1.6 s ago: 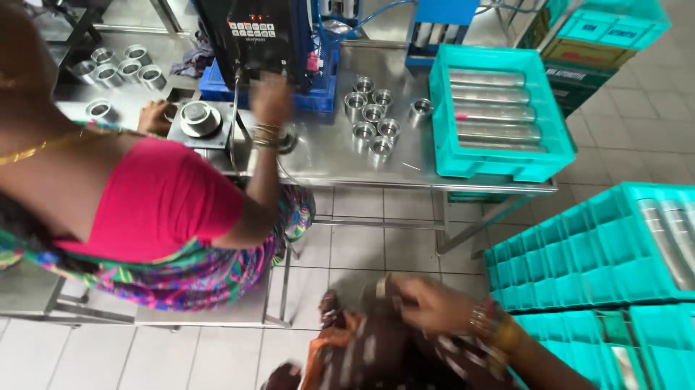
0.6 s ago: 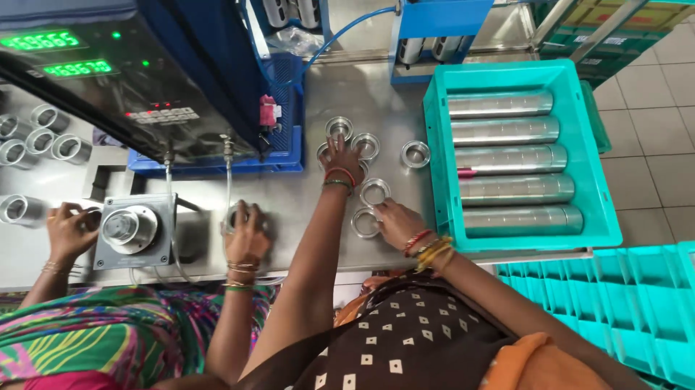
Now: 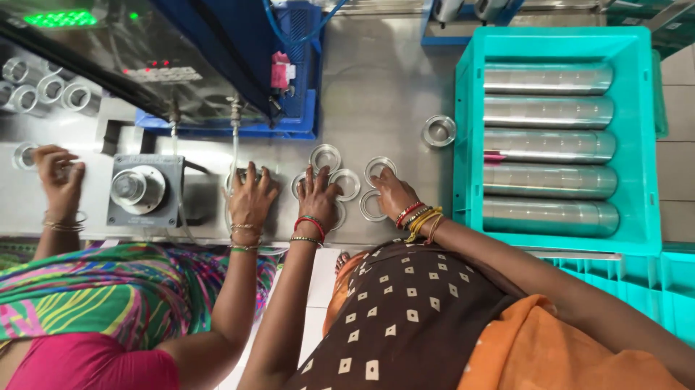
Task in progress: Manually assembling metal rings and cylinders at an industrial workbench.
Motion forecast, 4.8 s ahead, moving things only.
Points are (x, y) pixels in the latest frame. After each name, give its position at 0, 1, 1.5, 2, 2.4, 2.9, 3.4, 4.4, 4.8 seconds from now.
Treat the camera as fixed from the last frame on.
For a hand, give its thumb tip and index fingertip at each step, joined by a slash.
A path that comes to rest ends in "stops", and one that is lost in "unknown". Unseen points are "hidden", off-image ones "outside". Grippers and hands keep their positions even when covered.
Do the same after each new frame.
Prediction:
steel ring: (304, 186) (284, 181) stops
steel ring: (344, 185) (318, 192) stops
steel ring: (331, 214) (297, 211) (297, 211) (297, 211) (297, 211) (297, 211) (297, 211) (297, 211) hidden
steel ring: (380, 171) (341, 170) stops
steel ring: (374, 205) (347, 210) stops
steel ring: (439, 131) (439, 131) (439, 131) (439, 131) (439, 131) (439, 131) (439, 131) (422, 90) (415, 52)
steel ring: hidden hidden hidden hidden hidden hidden (610, 200) (447, 114) (443, 68)
steel ring: hidden hidden hidden hidden hidden hidden hidden (554, 146) (433, 122)
steel ring: hidden hidden hidden hidden hidden hidden hidden (578, 140) (454, 118)
left hand: (331, 203)/(341, 190) (546, 201)/(563, 203) (589, 218)/(591, 208) (619, 203)/(613, 205) (599, 214)/(591, 214) (631, 210)/(604, 194) (628, 205)/(605, 190) (446, 134)/(445, 98) (441, 131)/(435, 114)
right hand: (381, 197)/(373, 179) (601, 222)/(668, 170) (593, 221)/(669, 163) (618, 206)/(685, 164) (605, 222)/(673, 166) (608, 209)/(674, 168) (626, 218)/(679, 173) (558, 173)/(579, 172) (440, 136)/(447, 119)

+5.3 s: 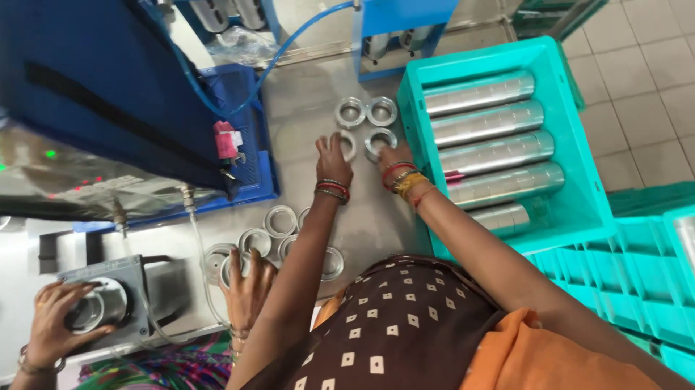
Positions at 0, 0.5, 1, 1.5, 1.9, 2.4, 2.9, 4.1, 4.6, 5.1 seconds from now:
steel ring: (342, 145) (338, 114) stops
steel ring: (380, 144) (380, 124) stops
steel ring: hidden hidden (454, 184) (352, 167) (355, 152) (352, 136) stops
steel ring: hidden (504, 215) (478, 178) (382, 176) (377, 172) (385, 150) stops
steel ring: hidden hidden hidden hidden hidden hidden (439, 191) (358, 173) (354, 163) (354, 163)
steel ring: hidden hidden hidden hidden hidden (473, 221) (457, 175) (385, 180) stops
pink paper tag: (453, 177) (453, 177) (453, 177) (453, 177) (453, 177) (453, 177) hidden hidden hidden (450, 161)
left hand: (346, 168)/(335, 138) (365, 174)/(370, 155) (474, 215)/(449, 163) (353, 184)/(349, 151) (343, 171)/(343, 145) (399, 194)/(406, 181) (455, 214)/(429, 167) (358, 177)/(353, 152) (411, 201)/(406, 171) (400, 192)/(374, 157)
right hand: (377, 146)/(382, 145) (510, 201)/(519, 198) (471, 192)/(469, 163) (377, 164)/(378, 158) (378, 150)/(375, 144) (479, 210)/(490, 210) (447, 189)/(448, 162) (425, 162)/(428, 146) (444, 193)/(452, 180) (443, 161)/(439, 152)

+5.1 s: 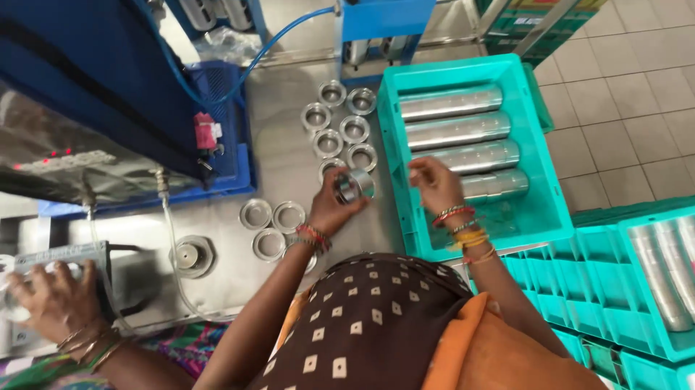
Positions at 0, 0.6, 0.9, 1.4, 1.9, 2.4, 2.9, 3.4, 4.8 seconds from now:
steel ring: (360, 191) (360, 191) (360, 191) (360, 191) (360, 191) (360, 191) (357, 189) (350, 206) (339, 219)
steel ring: (353, 186) (307, 150) stops
pink paper tag: (414, 173) (326, 135) (202, 140) stops
thin metal pin: hidden hidden hidden hidden (358, 248) (360, 207) (358, 202) (352, 217) hidden
left hand: (369, 202)/(347, 168) (311, 171)/(289, 145) (321, 214)/(312, 193) (294, 244)/(299, 234) (344, 257)/(348, 247) (339, 229)/(340, 217) (342, 218)/(344, 202) (332, 229)/(345, 211) (329, 239)/(339, 226)
right hand: (411, 175)/(407, 166) (346, 141)/(348, 130) (223, 139)/(223, 136) (351, 232)/(348, 228) (364, 244)/(363, 243) (359, 209)/(357, 207) (362, 196)/(361, 198) (362, 213)/(356, 211) (356, 204)/(355, 205)

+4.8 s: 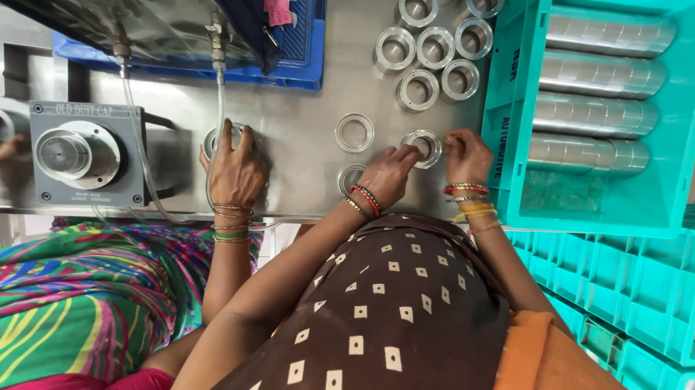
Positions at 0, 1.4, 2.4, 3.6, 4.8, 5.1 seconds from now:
steel ring: (460, 79) (460, 79) (461, 75) (430, 120) (413, 158) (406, 165)
steel ring: (418, 90) (413, 87) (413, 89) (370, 100) stops
steel ring: (421, 148) hidden (363, 187) (363, 187) hidden hidden
left hand: (402, 170)/(420, 158) (383, 128)/(391, 105) (419, 100)/(414, 84) (392, 120)/(402, 107) (421, 143)/(421, 135) (417, 114)/(412, 115)
right hand: (446, 135)/(444, 137) (423, 67)/(421, 65) (458, 88)/(458, 86) (436, 127)/(432, 124) (440, 52)/(436, 49) (439, 23)/(439, 21)

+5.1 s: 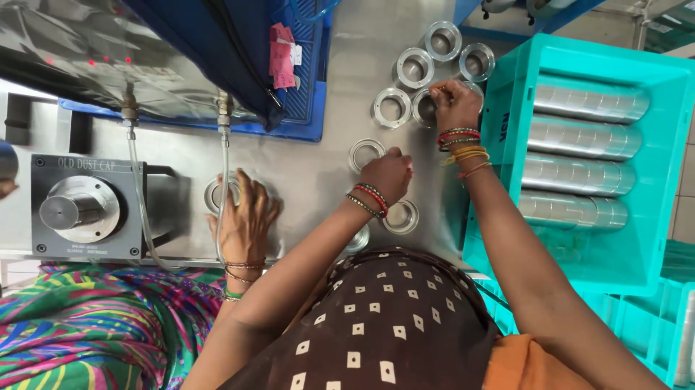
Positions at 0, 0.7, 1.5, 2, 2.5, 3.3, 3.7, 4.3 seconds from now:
steel ring: (428, 107) (432, 108) (416, 181) (411, 182) (411, 182) (411, 182) (413, 188) hidden
steel ring: (366, 157) (366, 157) (366, 157) (366, 157) hidden hidden (359, 168) (302, 165)
steel ring: (392, 107) (392, 107) (392, 107) (388, 108) (384, 108) (406, 144) (405, 160) (341, 174)
left hand: (412, 173)/(407, 173) (428, 147)/(440, 121) (411, 180)/(405, 164) (399, 191)/(400, 165) (381, 156)/(384, 136) (395, 141)/(396, 128) (414, 219)/(411, 176) (387, 159)/(382, 144)
right hand: (435, 91)/(434, 89) (457, 109)/(456, 107) (404, 122)/(399, 118) (408, 92)/(406, 91) (385, 99)/(381, 95) (471, 194)/(465, 192) (466, 206)/(459, 203) (457, 208)/(450, 206)

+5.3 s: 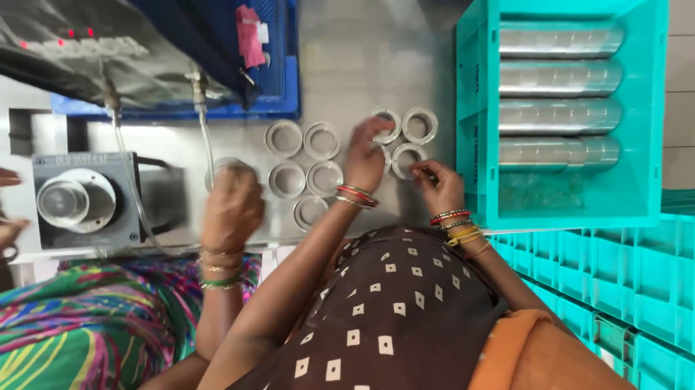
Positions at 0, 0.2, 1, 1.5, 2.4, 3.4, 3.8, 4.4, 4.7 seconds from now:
steel ring: (383, 126) (381, 125) (381, 125) (381, 125) (377, 125) (381, 124) (380, 126) (355, 153) (350, 152)
steel ring: (377, 159) (370, 162) (369, 162) (367, 161) (364, 190) (355, 196) stops
left hand: (378, 156)/(388, 128) (349, 160)/(355, 141) (340, 179)/(346, 168) (356, 185)/(366, 175) (365, 183)/(370, 172) (370, 150)/(379, 137) (385, 142)/(381, 131) (347, 146)/(353, 136) (346, 148)/(351, 123)
right hand: (416, 169)/(414, 168) (401, 166)/(396, 163) (376, 171)/(367, 168) (378, 147)/(373, 144) (382, 111)/(381, 114) (399, 127)/(400, 127) (420, 113)/(421, 113) (419, 127)/(416, 126) (430, 107)/(429, 107)

